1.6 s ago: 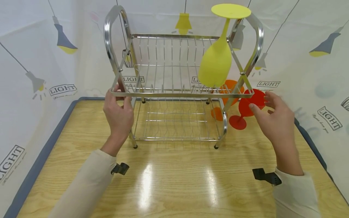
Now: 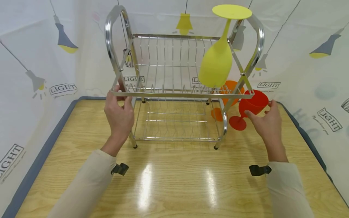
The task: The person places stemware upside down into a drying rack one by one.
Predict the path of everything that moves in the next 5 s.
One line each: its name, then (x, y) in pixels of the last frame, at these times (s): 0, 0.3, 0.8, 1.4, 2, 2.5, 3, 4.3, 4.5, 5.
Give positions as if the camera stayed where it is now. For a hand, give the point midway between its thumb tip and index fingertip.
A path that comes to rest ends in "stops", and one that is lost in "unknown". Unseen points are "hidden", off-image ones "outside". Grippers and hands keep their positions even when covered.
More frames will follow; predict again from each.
red plastic wine glass: (249, 107) (249, 107) (249, 106) (253, 105) (257, 107) (257, 110) (252, 116) (237, 120) (235, 119) (225, 119)
left hand: (129, 91) (129, 91) (129, 91) (129, 92) (130, 92) (130, 93) (130, 93) (129, 96) (128, 97) (132, 101)
right hand: (254, 104) (251, 104) (252, 101) (256, 100) (256, 99) (256, 101) (250, 107) (236, 109) (234, 109) (224, 109)

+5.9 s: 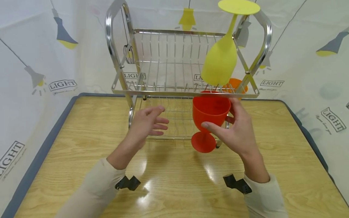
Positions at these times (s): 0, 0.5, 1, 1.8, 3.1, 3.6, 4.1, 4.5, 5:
red plastic wine glass: (209, 117) (199, 117) (190, 117) (183, 124) (177, 116) (175, 116) (175, 117) (178, 121) (187, 117)
left hand: (165, 108) (173, 111) (176, 112) (177, 111) (170, 110) (172, 112) (178, 119) (181, 119) (181, 123)
right hand: (209, 110) (199, 115) (191, 118) (186, 127) (188, 121) (188, 121) (187, 119) (188, 119) (190, 121)

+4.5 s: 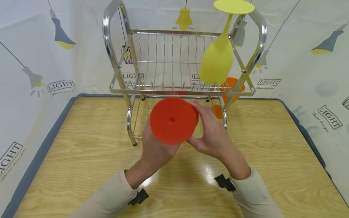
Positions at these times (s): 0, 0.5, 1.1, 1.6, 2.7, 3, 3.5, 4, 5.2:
red plastic wine glass: (176, 120) (184, 116) (201, 94) (217, 53) (191, 43) (189, 46) (186, 51) (185, 55) (186, 54)
left hand: (178, 118) (178, 121) (168, 122) (168, 121) (167, 121) (166, 121) (164, 120) (154, 110) (135, 98)
right hand: (186, 118) (188, 119) (194, 107) (210, 65) (190, 51) (189, 51) (187, 57) (186, 62) (187, 60)

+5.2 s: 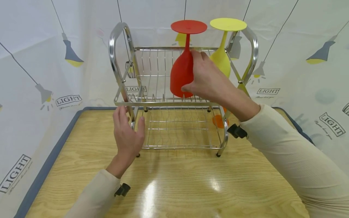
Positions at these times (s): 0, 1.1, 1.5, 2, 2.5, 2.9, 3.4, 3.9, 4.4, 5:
right hand: (186, 73) (198, 67) (203, 68) (214, 67) (225, 66) (232, 68) (241, 71) (254, 78) (245, 92) (239, 96)

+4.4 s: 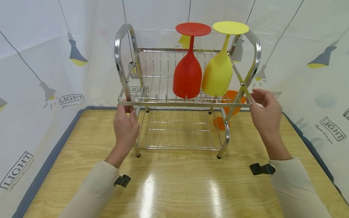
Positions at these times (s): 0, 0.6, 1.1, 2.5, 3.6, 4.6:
orange plastic wine glass: (230, 105) (230, 105) (232, 105) (236, 107) (249, 116) (246, 127)
right hand: (246, 94) (240, 98) (230, 101) (244, 101) (257, 109) (256, 114)

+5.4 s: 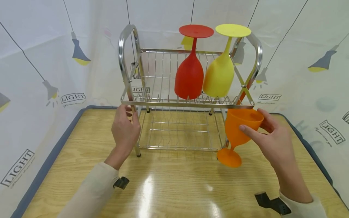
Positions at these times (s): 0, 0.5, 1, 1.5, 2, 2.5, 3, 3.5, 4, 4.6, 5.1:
orange plastic wine glass: (240, 131) (228, 133) (218, 130) (210, 127) (202, 126) (193, 128) (187, 127) (185, 128) stops
left hand: (136, 110) (136, 110) (150, 112) (156, 113) (164, 116) (170, 120) (175, 121) (177, 119) (179, 119) (183, 124) (185, 128)
right hand: (248, 116) (235, 118) (222, 119) (213, 124) (204, 126) (196, 130) (195, 131) (197, 132) (198, 129) (197, 128) (191, 131)

